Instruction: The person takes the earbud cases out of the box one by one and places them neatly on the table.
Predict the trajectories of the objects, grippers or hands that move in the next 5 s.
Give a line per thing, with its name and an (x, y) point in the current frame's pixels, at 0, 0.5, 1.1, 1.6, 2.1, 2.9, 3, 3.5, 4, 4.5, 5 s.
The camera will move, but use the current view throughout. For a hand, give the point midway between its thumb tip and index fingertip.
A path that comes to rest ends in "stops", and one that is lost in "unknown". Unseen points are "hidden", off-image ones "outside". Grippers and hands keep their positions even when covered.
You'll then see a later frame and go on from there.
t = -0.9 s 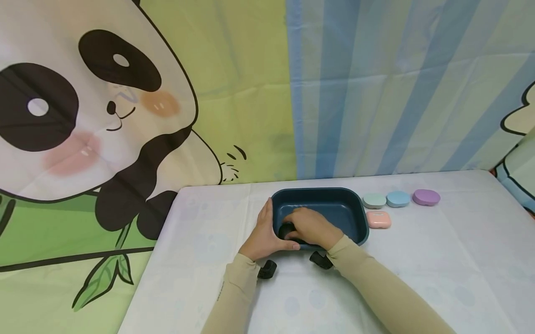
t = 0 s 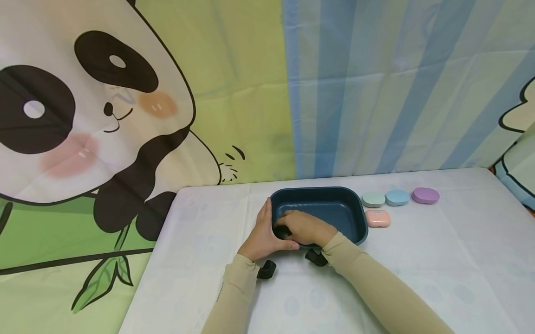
black oval earbud case: (283, 231) (284, 230) (297, 223) (311, 222) (325, 216) (358, 212) (361, 212) (379, 211) (394, 215) (403, 217) (401, 219)
right hand: (277, 237) (278, 235) (290, 224) (302, 225) (317, 219) (350, 213) (354, 214) (369, 213) (389, 217) (399, 219) (398, 221)

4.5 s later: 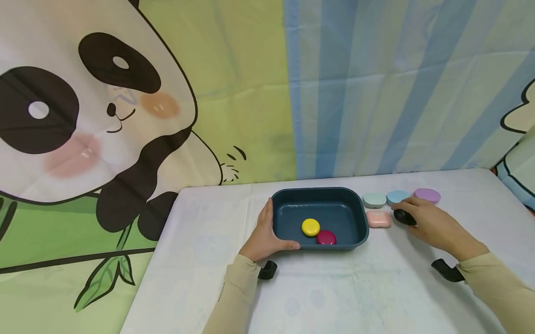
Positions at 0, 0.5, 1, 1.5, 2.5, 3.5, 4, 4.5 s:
right hand: (400, 219) (399, 221) (397, 217) (370, 214) (324, 220) (306, 225) (302, 229) (305, 225)

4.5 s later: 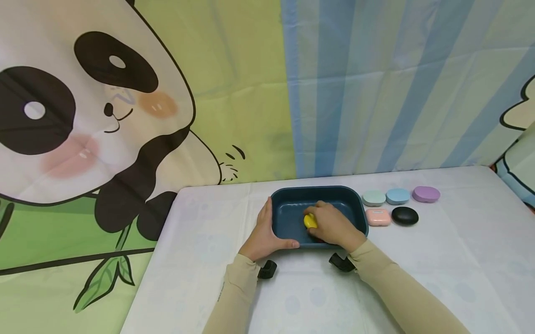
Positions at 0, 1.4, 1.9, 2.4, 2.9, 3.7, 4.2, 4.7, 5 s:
yellow round earbud case: (310, 221) (351, 211) (370, 211) (394, 213) (417, 213) (427, 215) stops
right hand: (305, 224) (346, 212) (367, 212) (387, 216) (410, 218) (424, 219) (422, 217) (391, 209) (369, 210)

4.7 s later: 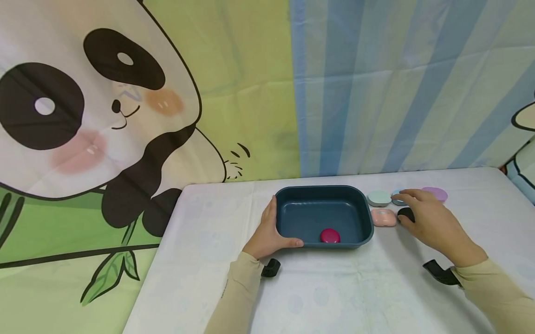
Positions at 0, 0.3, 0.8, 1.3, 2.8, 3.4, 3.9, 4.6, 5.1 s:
magenta round earbud case: (330, 237) (330, 237) (330, 237) (330, 237) (326, 227) (335, 219) (355, 216) (380, 219) (391, 225)
right hand: (397, 210) (375, 211) (346, 218) (331, 226) (322, 231) (329, 222) (351, 218) (374, 221) (385, 230)

